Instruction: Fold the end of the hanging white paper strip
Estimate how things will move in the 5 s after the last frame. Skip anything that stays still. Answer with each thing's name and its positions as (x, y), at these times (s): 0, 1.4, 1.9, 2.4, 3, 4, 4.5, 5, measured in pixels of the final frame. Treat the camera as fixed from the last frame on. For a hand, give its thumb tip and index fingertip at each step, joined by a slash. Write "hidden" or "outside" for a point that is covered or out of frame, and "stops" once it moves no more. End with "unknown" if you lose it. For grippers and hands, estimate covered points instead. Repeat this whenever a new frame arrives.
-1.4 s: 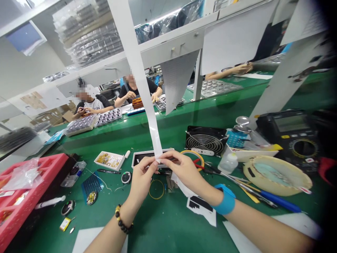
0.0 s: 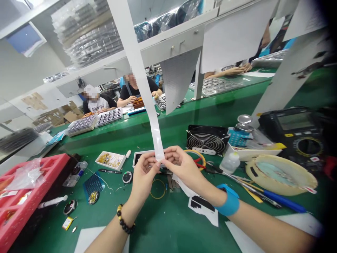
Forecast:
long white paper strip: (141, 79) (150, 81) (159, 80) (152, 78) (157, 78) (167, 83) (145, 81) (145, 80)
left hand: (162, 161)/(158, 155) (157, 161)/(156, 167) (157, 160)/(157, 166) (160, 162)/(158, 168) (160, 162)/(158, 168) (158, 161)/(158, 167) (154, 160)/(157, 165) (157, 159)/(158, 166)
right hand: (161, 159)/(165, 153) (156, 164)/(162, 172) (159, 161)/(164, 173) (160, 158)/(163, 166) (160, 161)/(161, 165) (160, 162)/(161, 164) (162, 164)/(159, 161) (160, 163)/(160, 166)

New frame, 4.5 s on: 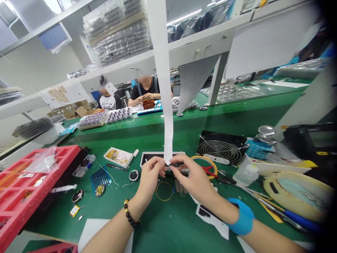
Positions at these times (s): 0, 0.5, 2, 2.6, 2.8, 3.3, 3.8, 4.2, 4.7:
long white paper strip: (164, 82) (164, 81) (158, 83) (153, 86) (149, 86) (159, 85) (159, 82) stops

